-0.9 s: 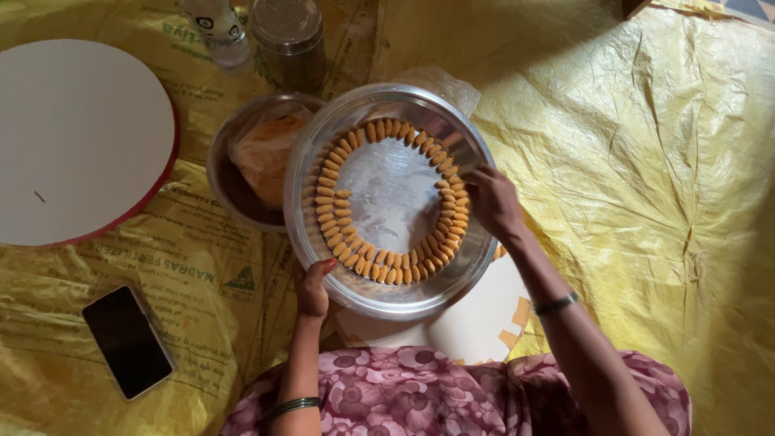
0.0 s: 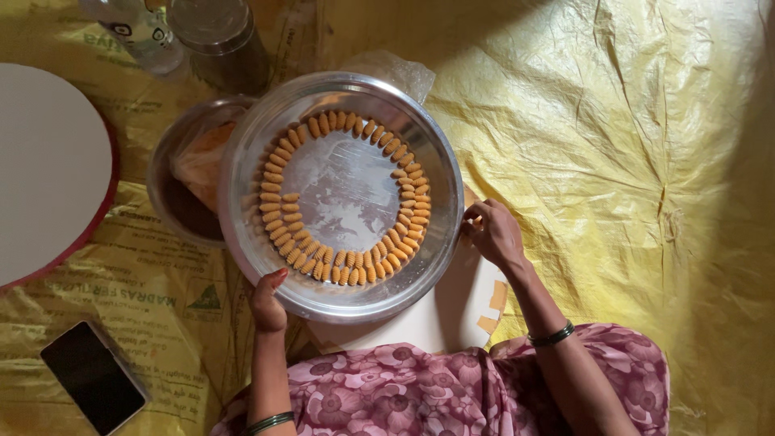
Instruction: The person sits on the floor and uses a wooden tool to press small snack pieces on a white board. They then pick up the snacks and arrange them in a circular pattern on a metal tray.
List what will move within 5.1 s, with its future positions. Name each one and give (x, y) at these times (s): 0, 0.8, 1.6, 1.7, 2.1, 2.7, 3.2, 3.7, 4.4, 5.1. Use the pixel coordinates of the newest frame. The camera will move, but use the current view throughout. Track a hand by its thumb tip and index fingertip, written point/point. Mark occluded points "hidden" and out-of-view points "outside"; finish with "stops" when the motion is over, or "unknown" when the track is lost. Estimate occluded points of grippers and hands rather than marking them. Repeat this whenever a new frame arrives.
small orange oblong snack piece: hidden (434, 192) hidden hidden hidden hidden (388, 172) (389, 172) stops
right hand: (463, 227)/(466, 221) (445, 187)/(435, 183) (381, 170)/(375, 164) (383, 174)/(373, 167) (380, 173)/(373, 166) (386, 171)/(375, 165) (397, 177)/(394, 172) (390, 173)/(386, 168) (397, 168)/(395, 165) (480, 222)/(476, 216)

